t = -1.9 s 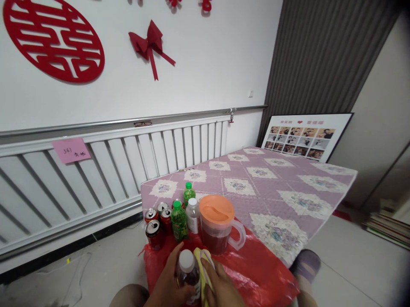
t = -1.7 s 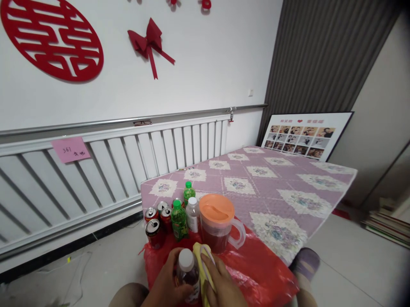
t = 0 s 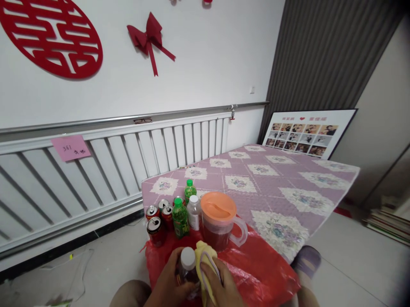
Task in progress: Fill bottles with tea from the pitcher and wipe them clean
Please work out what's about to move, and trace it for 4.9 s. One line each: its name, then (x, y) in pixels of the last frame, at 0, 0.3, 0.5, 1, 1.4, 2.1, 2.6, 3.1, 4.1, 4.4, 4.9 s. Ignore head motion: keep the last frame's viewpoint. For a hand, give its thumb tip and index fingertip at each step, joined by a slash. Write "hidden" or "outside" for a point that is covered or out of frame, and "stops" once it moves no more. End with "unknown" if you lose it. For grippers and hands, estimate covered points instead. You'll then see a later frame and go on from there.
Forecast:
yellow cloth: (207, 269) (207, 270) (207, 271) (207, 273) (208, 273) (211, 275) (206, 275) (205, 274) (208, 282) (205, 274) (208, 278)

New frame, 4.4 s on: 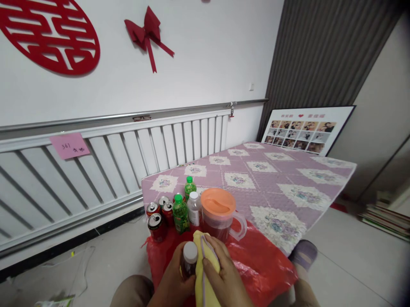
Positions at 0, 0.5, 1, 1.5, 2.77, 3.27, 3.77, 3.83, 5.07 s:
clear tea bottle with white cap: (190, 263) (190, 265) (190, 264) (188, 274) (188, 264) (190, 265) (190, 265) (191, 266) (187, 266)
yellow cloth: (206, 267) (209, 271) (208, 276) (193, 251) hidden hidden (209, 281) (213, 282) (207, 280)
left hand: (197, 277)/(194, 243) (196, 278)/(193, 242) (193, 280)/(191, 244) (201, 275)/(198, 251) (200, 276)/(196, 250) (201, 281)/(195, 244) (202, 281)/(195, 244) (198, 280)/(193, 244) (188, 276)/(184, 241)
right hand: (208, 257)/(204, 236) (210, 260)/(208, 241) (209, 277)/(208, 249) (203, 266)/(184, 249) unknown

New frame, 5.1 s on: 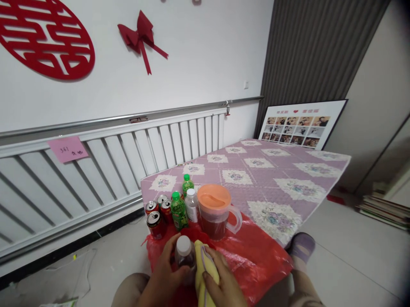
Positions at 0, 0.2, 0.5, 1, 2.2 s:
right hand: (208, 273)/(203, 247) (207, 275)/(202, 250) (203, 261)/(198, 237) (205, 260)/(198, 236) (206, 259)/(195, 236)

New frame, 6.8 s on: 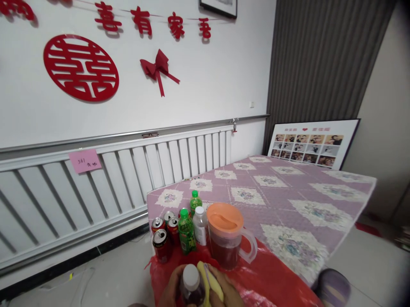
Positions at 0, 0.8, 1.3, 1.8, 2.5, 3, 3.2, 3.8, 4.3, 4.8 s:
yellow cloth: (209, 284) (211, 304) (212, 304) (209, 295) (210, 305) (210, 303) outside (206, 296) outside (206, 301)
right hand: (212, 291)/(205, 264) (213, 305)/(205, 274) (214, 304)/(208, 273) (213, 303)/(201, 267) (213, 301)/(202, 271) (212, 296)/(199, 266) (215, 305)/(202, 274) (208, 282)/(196, 257) (212, 306)/(201, 276) (209, 302)/(202, 269)

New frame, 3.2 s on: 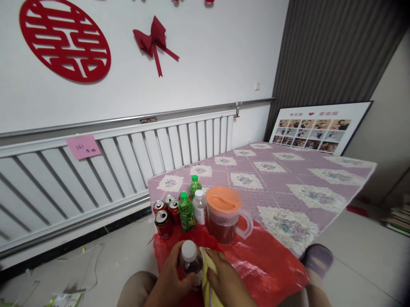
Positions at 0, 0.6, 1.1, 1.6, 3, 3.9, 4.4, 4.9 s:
yellow cloth: (208, 275) (206, 265) (209, 275) (206, 269) (204, 266) (204, 269) (207, 275) (207, 279)
right hand: (213, 272)/(202, 248) (207, 255)/(196, 234) (210, 273)/(201, 250) (208, 270)/(202, 244) (202, 270)/(201, 240) (206, 271)/(202, 241) (208, 274)/(205, 247) (208, 276)/(206, 251)

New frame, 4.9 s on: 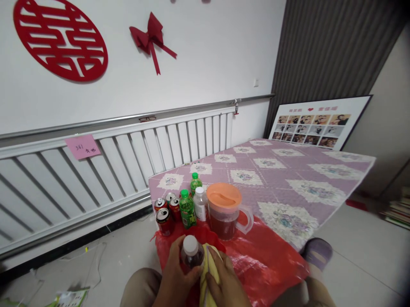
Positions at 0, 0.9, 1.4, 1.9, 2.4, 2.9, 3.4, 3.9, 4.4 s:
yellow cloth: (209, 273) (209, 273) (207, 267) (207, 266) (209, 264) (211, 268) (209, 275) (204, 267) (208, 276)
right hand: (210, 271)/(207, 247) (211, 272)/(206, 246) (209, 266)/(204, 240) (208, 265)/(204, 238) (211, 260)/(204, 234) (210, 263)/(204, 242) (209, 270)/(208, 247) (207, 267)/(205, 239) (208, 273)/(207, 249)

